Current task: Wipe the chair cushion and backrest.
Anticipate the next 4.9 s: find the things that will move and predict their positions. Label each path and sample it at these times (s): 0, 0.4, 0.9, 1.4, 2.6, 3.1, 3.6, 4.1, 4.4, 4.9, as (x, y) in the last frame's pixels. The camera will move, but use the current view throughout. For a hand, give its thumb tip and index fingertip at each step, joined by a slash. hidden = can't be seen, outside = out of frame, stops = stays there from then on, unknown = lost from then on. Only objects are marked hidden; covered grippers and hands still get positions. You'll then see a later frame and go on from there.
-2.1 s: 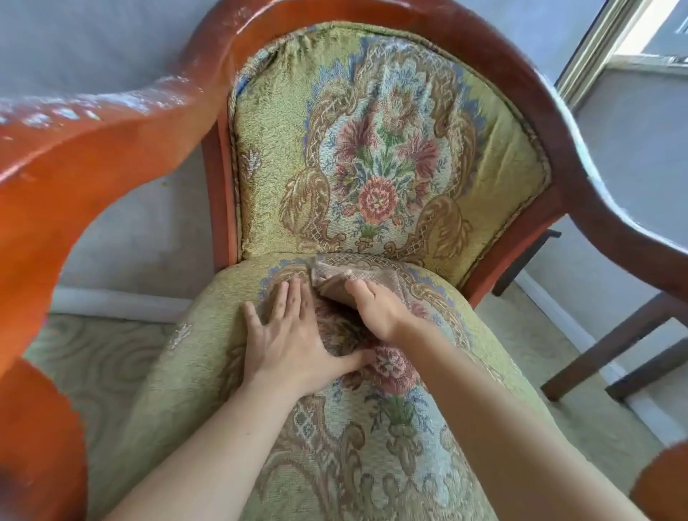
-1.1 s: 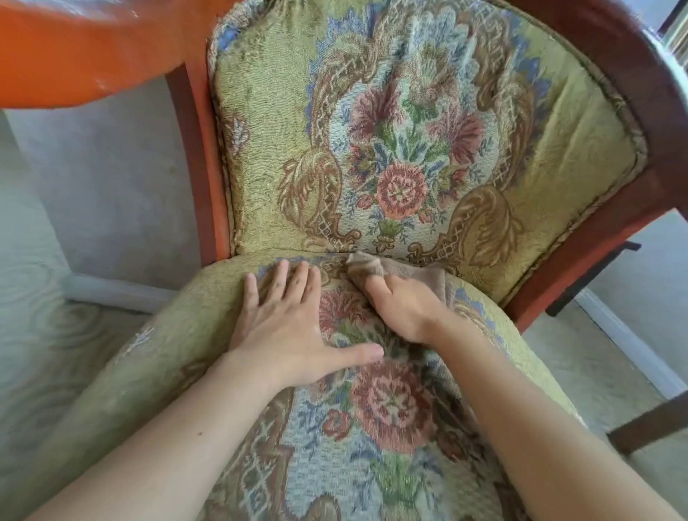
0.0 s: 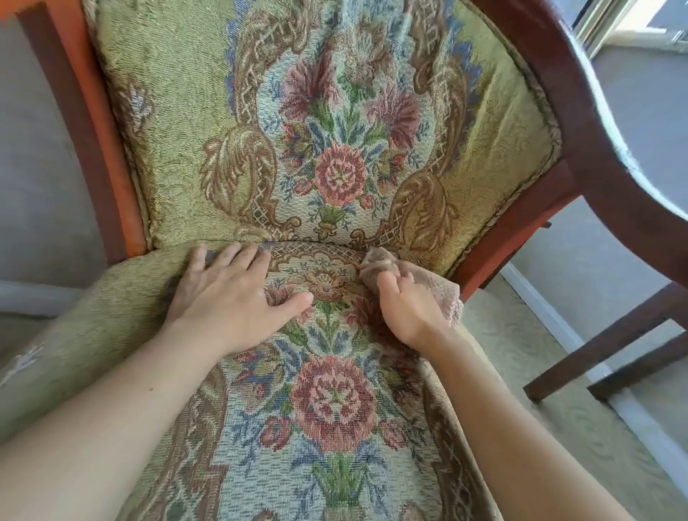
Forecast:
brown waffle-weave cloth: (414, 279) (398, 317) (510, 132) outside outside outside outside (427, 1) outside outside
left hand: (313, 289)/(269, 241) (299, 268)/(270, 233) (326, 141)/(306, 77) (347, 2)/outside (334, 39)/outside (335, 47)/outside (341, 45)/outside (338, 54)/outside (325, 57)/outside (341, 53)/outside
right hand: (383, 271)/(366, 290) (417, 288)/(365, 305) unknown

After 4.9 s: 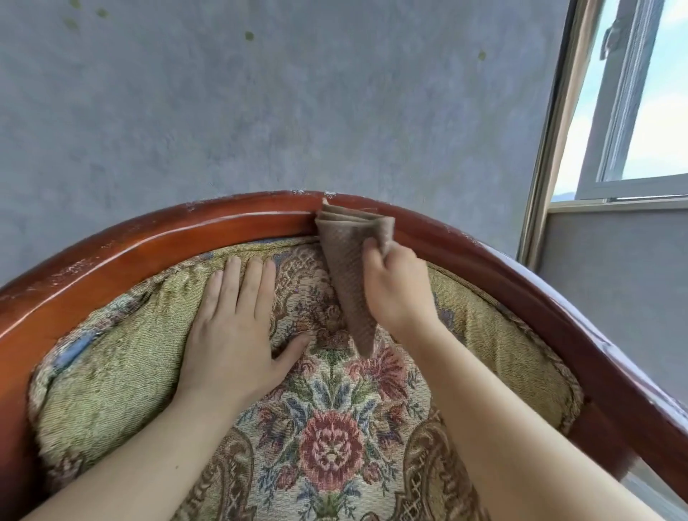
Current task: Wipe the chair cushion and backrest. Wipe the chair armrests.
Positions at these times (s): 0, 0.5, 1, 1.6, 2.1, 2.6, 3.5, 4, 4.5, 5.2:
brown waffle-weave cloth: (350, 258) (498, 248) (398, 273) (382, 256) (467, 280) (359, 266) (384, 267) (348, 269) (494, 166) (453, 205)
left hand: (310, 332)/(263, 260) (313, 332)/(265, 261) (311, 335)/(264, 262) (311, 333)/(265, 262) (313, 332)/(265, 264) (308, 339)/(265, 264) (302, 319)/(264, 268) (329, 248)/(270, 236) (336, 198)/(280, 180) (320, 230)/(262, 196)
right hand: (370, 238)/(357, 268) (464, 196)/(428, 226) (330, 257)/(335, 231) (401, 227)/(381, 251) (408, 246)/(398, 258) (301, 254)/(292, 273) (327, 253)/(332, 239) (359, 236)/(332, 259) (515, 143)/(490, 148) (401, 198)/(405, 204)

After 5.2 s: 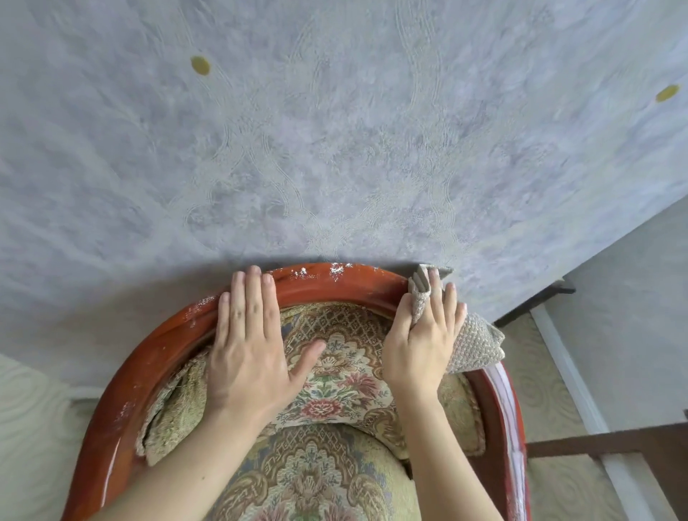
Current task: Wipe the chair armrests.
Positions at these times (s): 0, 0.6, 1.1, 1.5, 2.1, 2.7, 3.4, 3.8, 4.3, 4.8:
brown waffle-weave cloth: (462, 328) (384, 295) (345, 278) (460, 317) (379, 284) (289, 289) (266, 282) (191, 327) (189, 325) (85, 516)
left hand: (318, 337)/(260, 276) (299, 346)/(260, 278) (286, 361)/(259, 278) (283, 353)/(256, 276) (287, 358)/(256, 278) (155, 445)/(81, 392) (178, 426)/(61, 399) (179, 430)/(74, 386) outside outside
right hand: (413, 298)/(424, 270) (323, 291)/(337, 257) (299, 324)/(301, 272) (421, 336)/(432, 298) (326, 305)/(332, 263) (227, 319)/(232, 278) (226, 319)/(219, 275) (126, 391)/(118, 348) (121, 378)/(116, 334) outside

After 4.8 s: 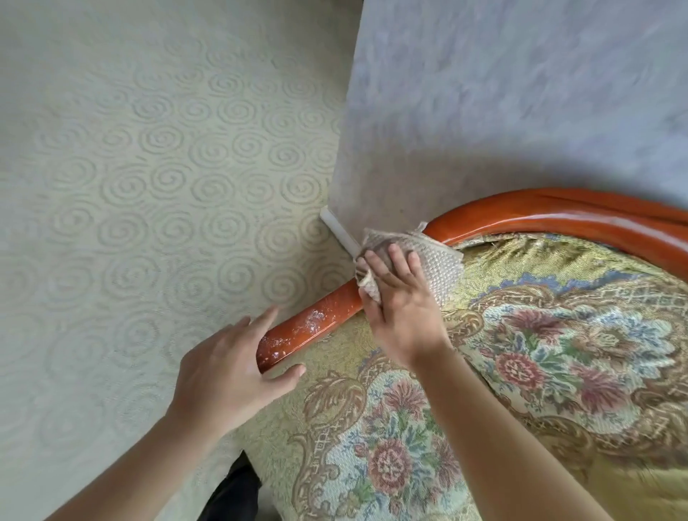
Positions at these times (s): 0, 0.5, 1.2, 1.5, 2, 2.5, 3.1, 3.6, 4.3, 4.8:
brown waffle-weave cloth: (421, 261) (449, 230) (349, 295) (395, 266) (303, 327) (322, 309) (255, 347) (274, 330) (409, 252) (489, 222)
left hand: (309, 364)/(277, 303) (291, 365)/(274, 336) (290, 362)/(264, 349) (288, 361)/(261, 345) (270, 391)/(244, 350) (227, 404)/(210, 378) (212, 421)/(179, 416) (215, 416)/(195, 400) (274, 379)/(261, 334) (356, 334)/(349, 298)
right hand: (361, 287)/(365, 251) (415, 263)/(418, 218) (295, 314)/(298, 289) (344, 282)/(352, 254) (267, 339)/(259, 307) (290, 309)/(291, 303) (223, 359)/(237, 343) (228, 348)/(239, 345) (365, 255)/(374, 256) (423, 224)/(429, 228)

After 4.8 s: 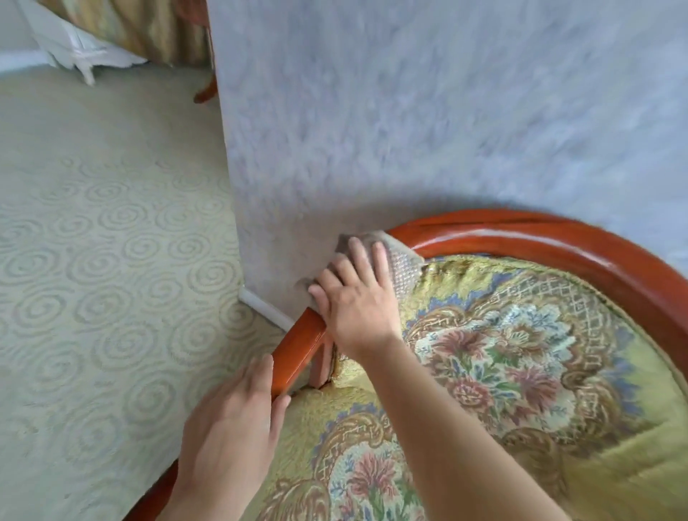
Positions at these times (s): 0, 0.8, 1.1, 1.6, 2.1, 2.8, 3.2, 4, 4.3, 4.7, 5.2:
brown waffle-weave cloth: (378, 263) (540, 231) (584, 233) outside outside outside outside outside outside outside outside
left hand: (282, 430)/(263, 389) (472, 231)/(421, 234) (469, 232)/(421, 233) (453, 238)/(417, 223) (672, 328)/(672, 282) outside outside outside outside outside unknown
right hand: (317, 284)/(328, 285) (518, 219)/(519, 210) (584, 222)/(583, 218) outside outside outside outside outside outside outside unknown

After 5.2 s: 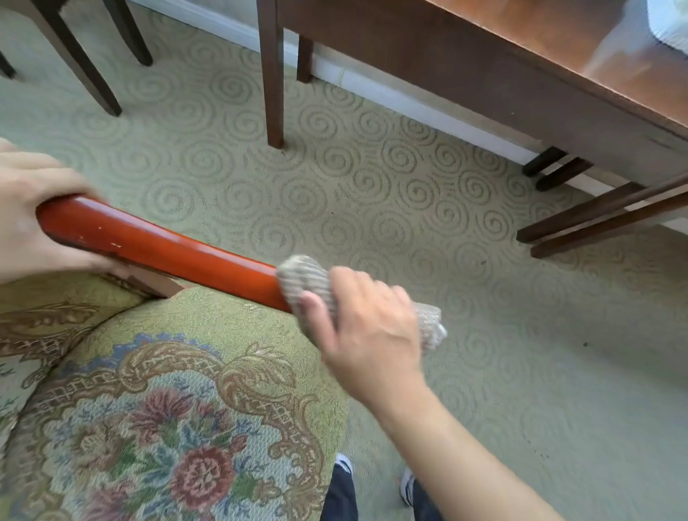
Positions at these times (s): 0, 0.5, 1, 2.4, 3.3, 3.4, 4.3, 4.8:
brown waffle-weave cloth: (258, 268) (274, 273) (291, 278) (214, 259) (320, 294) (256, 271) (240, 266) (258, 275)

